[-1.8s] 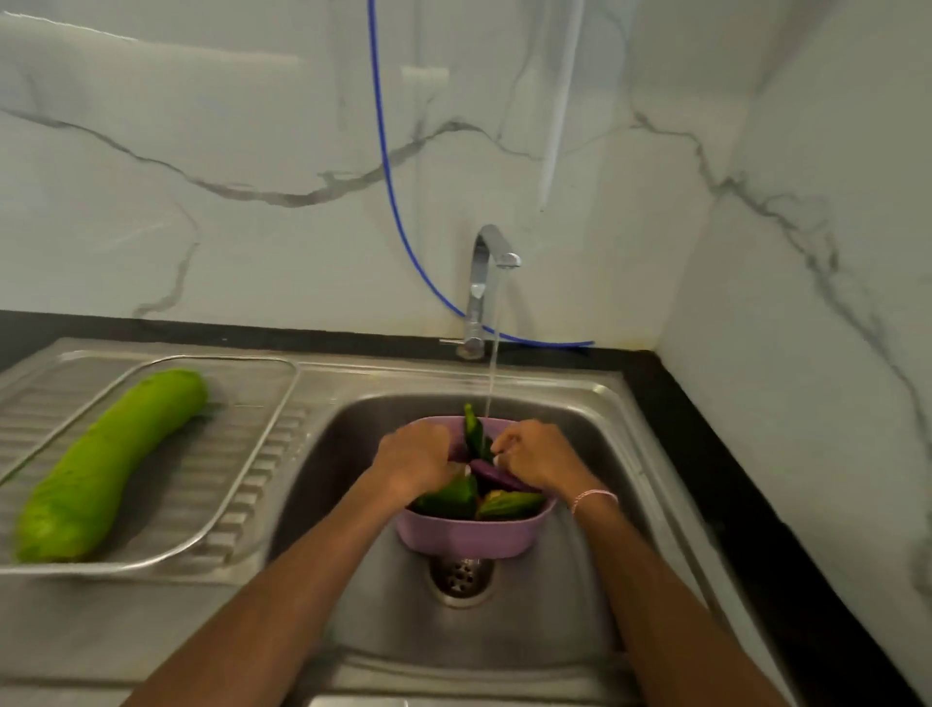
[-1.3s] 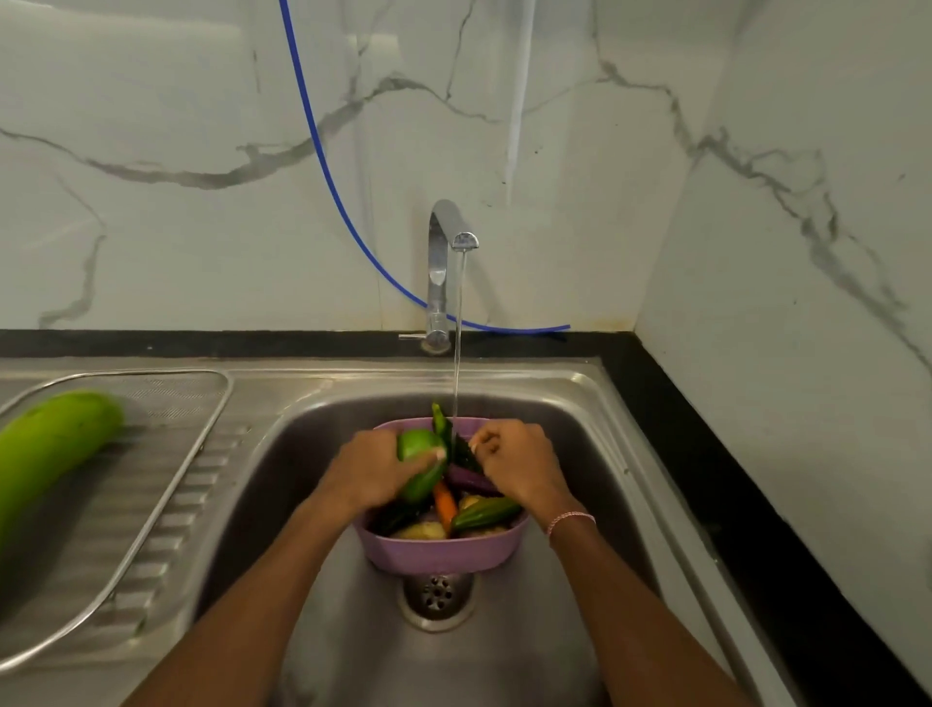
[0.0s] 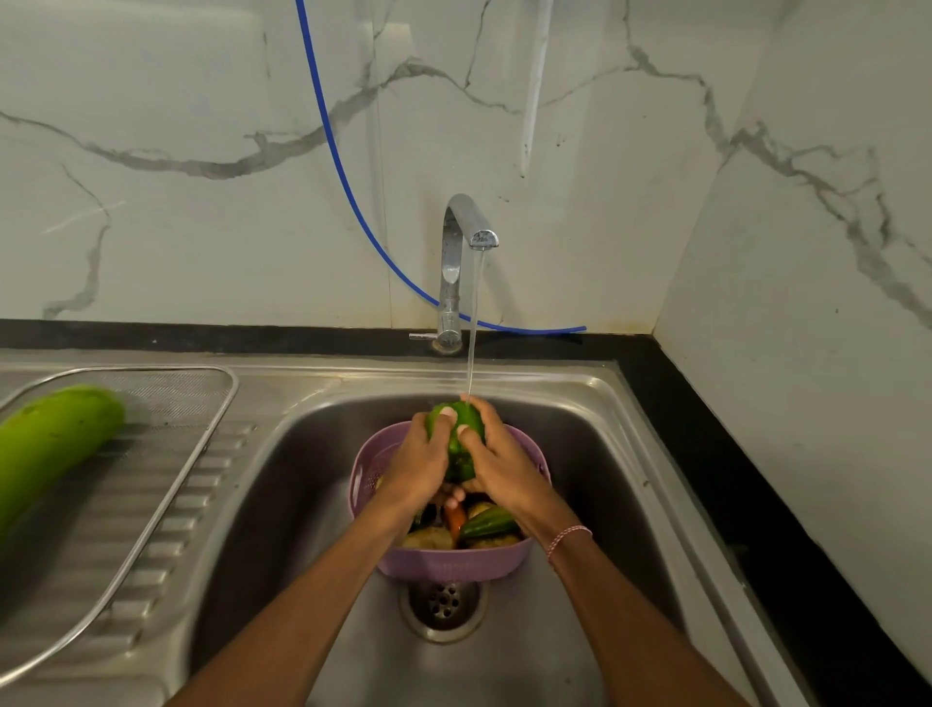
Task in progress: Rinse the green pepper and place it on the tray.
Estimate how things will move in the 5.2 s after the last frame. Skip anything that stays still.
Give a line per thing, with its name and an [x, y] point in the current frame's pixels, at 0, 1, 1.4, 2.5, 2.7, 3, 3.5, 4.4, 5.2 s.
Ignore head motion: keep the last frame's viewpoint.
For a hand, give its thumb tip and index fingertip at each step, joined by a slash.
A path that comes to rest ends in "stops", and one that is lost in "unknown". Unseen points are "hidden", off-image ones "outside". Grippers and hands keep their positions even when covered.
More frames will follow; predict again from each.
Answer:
green bell pepper: [456, 436] [454, 429] [461, 428] [469, 439] [464, 440] [476, 432] [471, 439] [471, 442] [467, 428]
left hand: [445, 409]/[455, 420] [479, 448]/[443, 398] [490, 458]/[460, 402] [505, 479]/[457, 419] [501, 481]/[452, 416] [499, 464]/[473, 404] [479, 463]/[475, 412] [473, 460]/[471, 395] [470, 430]/[454, 385]
right hand: [454, 423]/[456, 393] [450, 416]/[451, 400] [447, 425]/[459, 396] [485, 409]/[473, 409] [473, 415]/[469, 405] [503, 405]/[483, 405] [479, 401]/[477, 400] [483, 411]/[473, 407] [475, 401]/[469, 401]

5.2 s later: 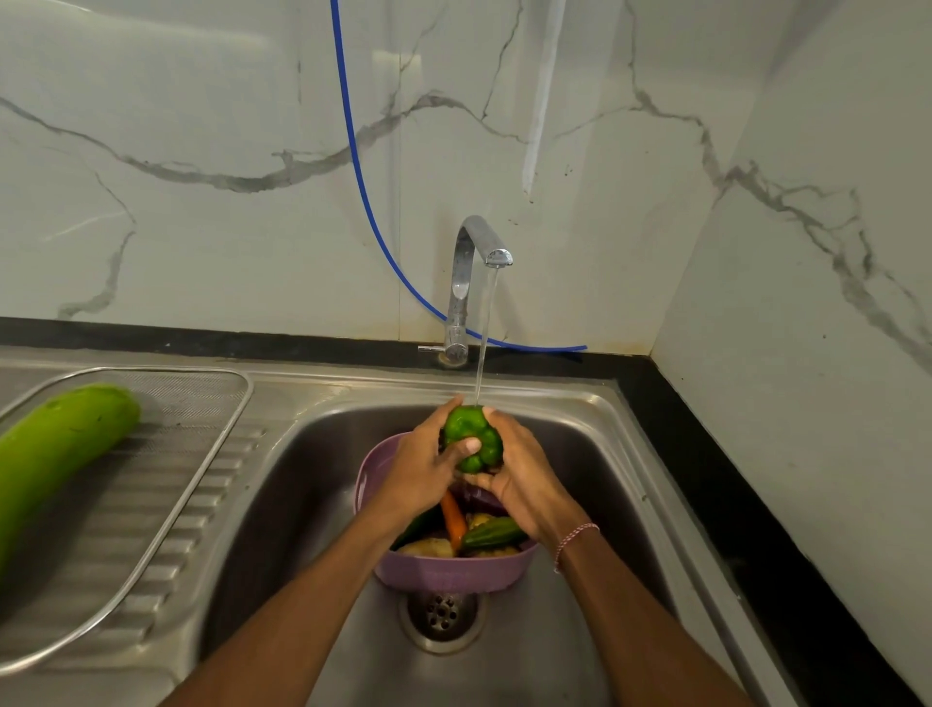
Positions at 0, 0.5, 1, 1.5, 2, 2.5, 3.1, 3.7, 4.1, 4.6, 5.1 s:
green bell pepper: [472, 439] [487, 471] [456, 459] [467, 447] [463, 445] [469, 450] [470, 443] stops
left hand: [475, 440]/[460, 396] [476, 481]/[484, 411] [445, 463]/[444, 408] [461, 433]/[475, 410] [460, 414]/[468, 421] [457, 420]/[465, 417] [449, 417]/[468, 415] [458, 415]/[474, 409] [454, 416]/[471, 415] [468, 429]/[482, 413] [459, 420]/[468, 411]
right hand: [481, 412]/[474, 413] [502, 425]/[485, 425] [444, 454]/[435, 423] [468, 423]/[464, 410] [481, 413]/[467, 412] [474, 427]/[464, 418] [493, 411]/[477, 406] [452, 460]/[459, 407] [472, 458]/[465, 406] [484, 420]/[477, 401] [466, 437]/[465, 407]

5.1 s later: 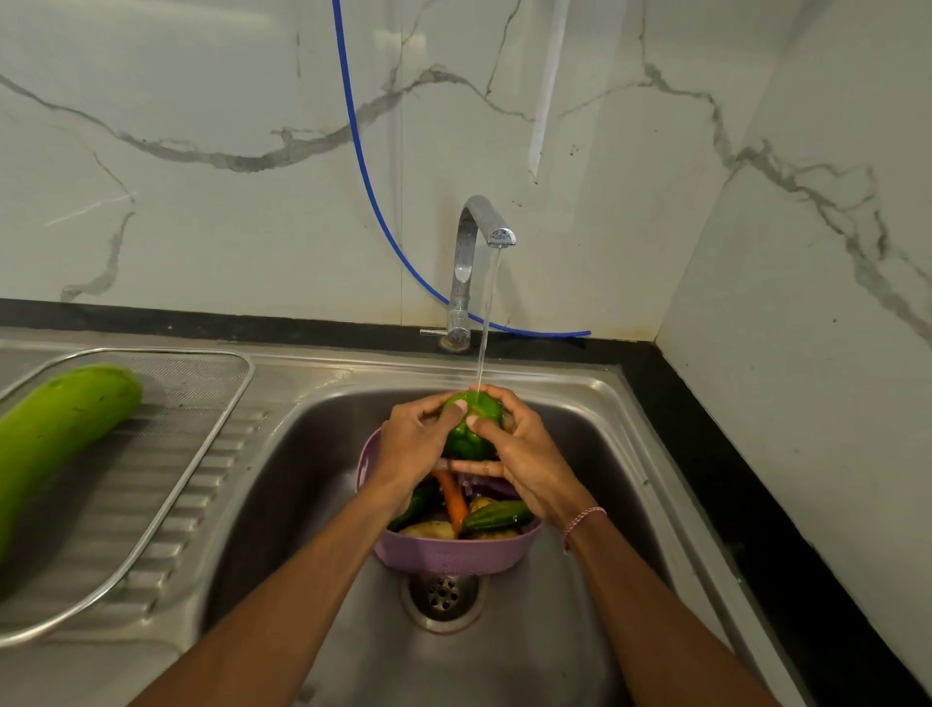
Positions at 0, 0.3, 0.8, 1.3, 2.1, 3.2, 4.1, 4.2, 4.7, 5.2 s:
green bell pepper: [473, 426] [478, 426] [482, 424] [476, 423] [466, 435] [465, 425] [474, 443] [473, 444] [475, 444] [459, 448]
left hand: [461, 404]/[470, 395] [460, 404]/[471, 392] [465, 402]/[477, 388] [456, 398]/[469, 389] [442, 408]/[462, 413] [471, 411]/[448, 370] [480, 404]/[489, 434] [471, 402]/[473, 422] [491, 420]/[487, 439] [444, 412]/[462, 408]
right hand: [467, 420]/[467, 391] [468, 405]/[473, 393] [473, 420]/[475, 394] [482, 418]/[470, 389] [470, 412]/[458, 393] [487, 389]/[487, 395] [502, 398]/[482, 428] [496, 400]/[468, 461] [501, 404]/[479, 440] [469, 412]/[459, 422]

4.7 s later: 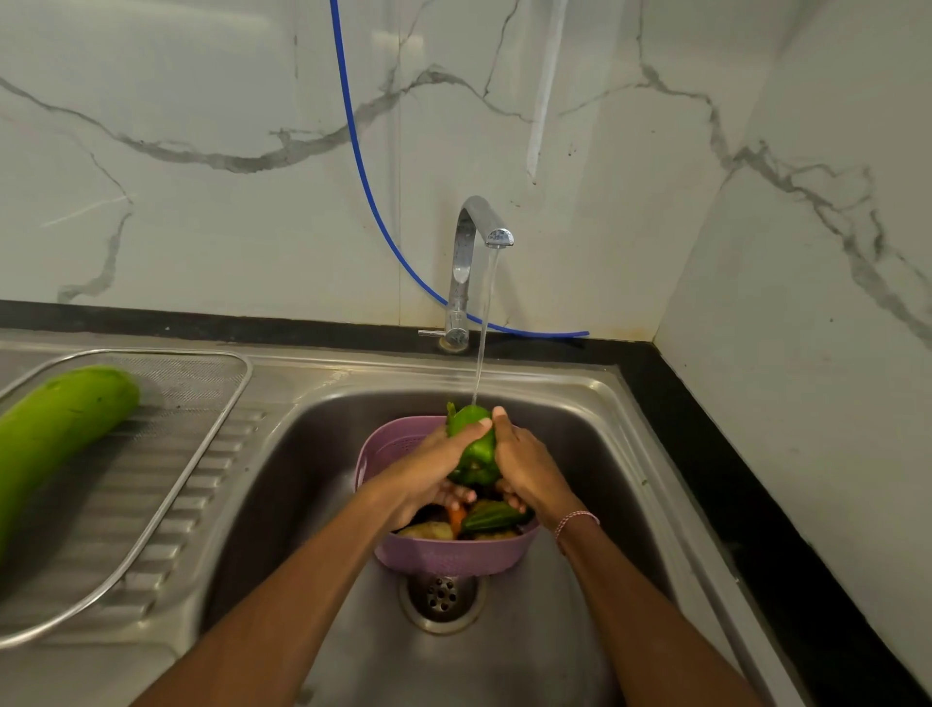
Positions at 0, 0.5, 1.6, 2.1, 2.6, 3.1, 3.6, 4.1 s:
green bell pepper: [473, 445] [457, 449] [490, 456] [520, 403] [518, 413] [495, 459] [243, 322] [57, 505]
left hand: [490, 420]/[486, 440] [442, 413]/[460, 409] [450, 456]/[461, 467] [463, 428]/[475, 428] [446, 419]/[462, 423] [443, 456]/[464, 437] [192, 346]/[201, 311] outside
right hand: [500, 404]/[478, 440] [467, 412]/[457, 422] [465, 479]/[478, 423] [501, 423]/[519, 349] [483, 444]/[524, 379] [469, 498]/[500, 420] [236, 323]/[273, 302] [64, 493]/[151, 481]

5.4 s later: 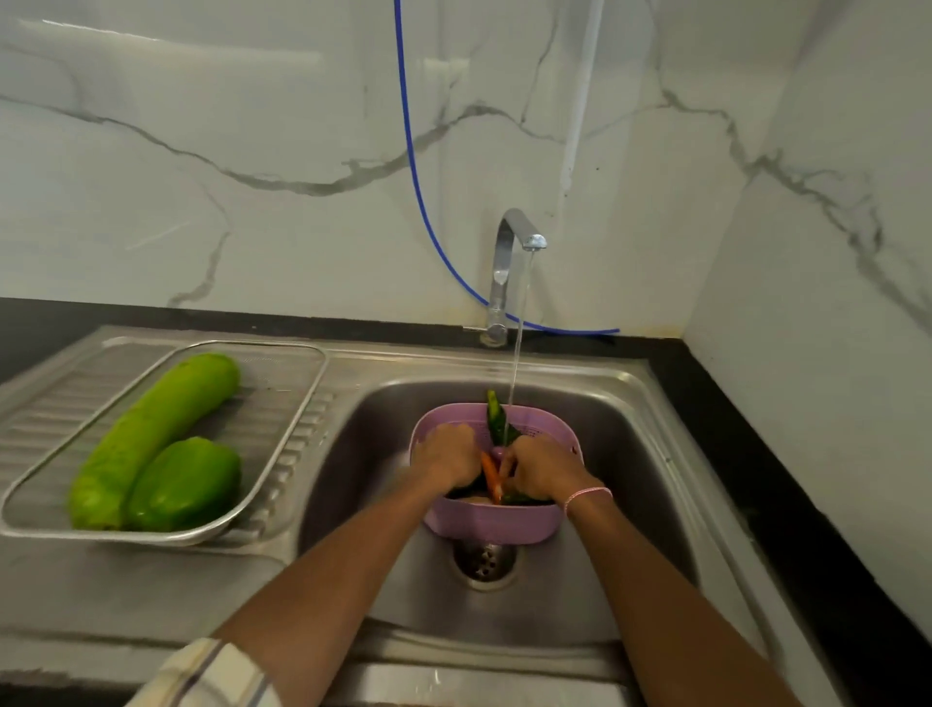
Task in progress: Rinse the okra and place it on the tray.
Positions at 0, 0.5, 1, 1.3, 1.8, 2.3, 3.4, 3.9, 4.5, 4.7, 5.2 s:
small striped green okra: [521, 496] [537, 478] [513, 399] [519, 398] [504, 407] [504, 405] [519, 416] [516, 396] [521, 409] [517, 406] [515, 414]
left hand: [479, 458]/[469, 466] [480, 446]/[487, 454] [497, 395]/[500, 397] [484, 390]/[500, 386] [496, 394]/[508, 387] [490, 384]/[509, 380] [521, 403]/[528, 401] [509, 396]/[506, 392] [524, 425]/[531, 385] [530, 414]/[530, 385] [516, 412]/[530, 389]
right hand: [498, 481]/[508, 487] [511, 464]/[512, 465] [504, 410]/[511, 390] [513, 408]/[512, 387] [496, 414]/[500, 389] [500, 387]/[482, 397] [544, 393]/[532, 424] [514, 390]/[509, 384] [535, 385]/[530, 387] [539, 383]/[523, 386] [532, 394]/[512, 377]

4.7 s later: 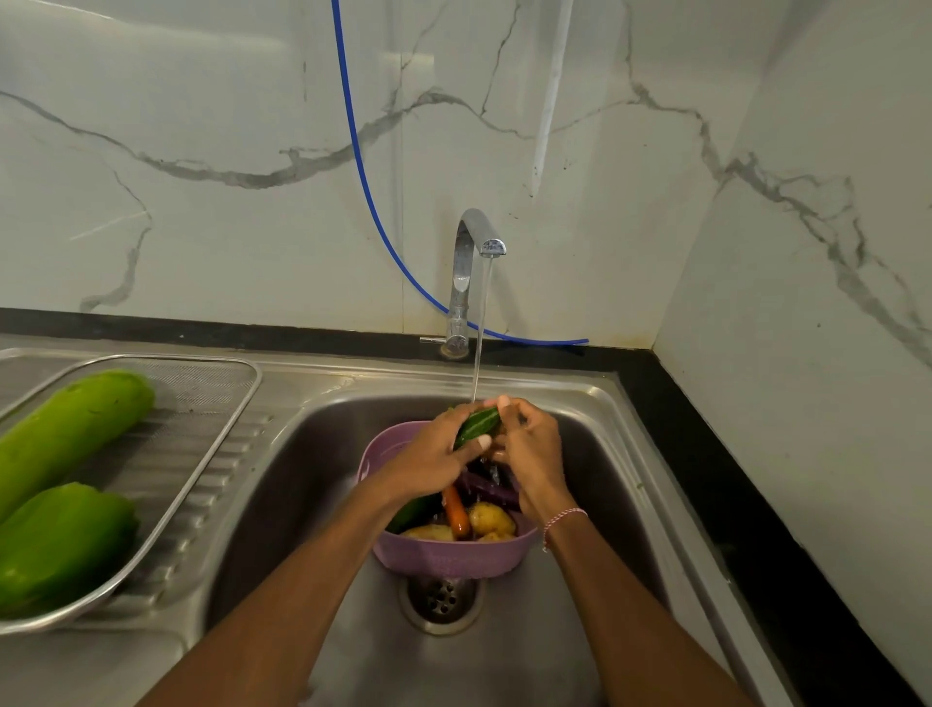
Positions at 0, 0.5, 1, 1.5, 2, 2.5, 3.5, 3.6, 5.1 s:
small striped green okra: [476, 429] [474, 437] [460, 418] [443, 439] [391, 421] [317, 443] [87, 476] [101, 476] [101, 476]
left hand: [490, 437]/[492, 404] [475, 435]/[492, 409] [474, 410]/[474, 414] [445, 455]/[451, 423] [377, 428]/[391, 395] [319, 410]/[304, 426] [50, 477]/[88, 438] [18, 477]/[137, 432] [432, 455]/[438, 458]
right hand: [501, 402]/[484, 405] [494, 413]/[472, 395] [474, 399]/[463, 391] [474, 437]/[468, 433] [436, 439]/[431, 433] [370, 449]/[363, 432] [351, 475]/[340, 465] [355, 473]/[344, 467] [481, 499]/[479, 471]

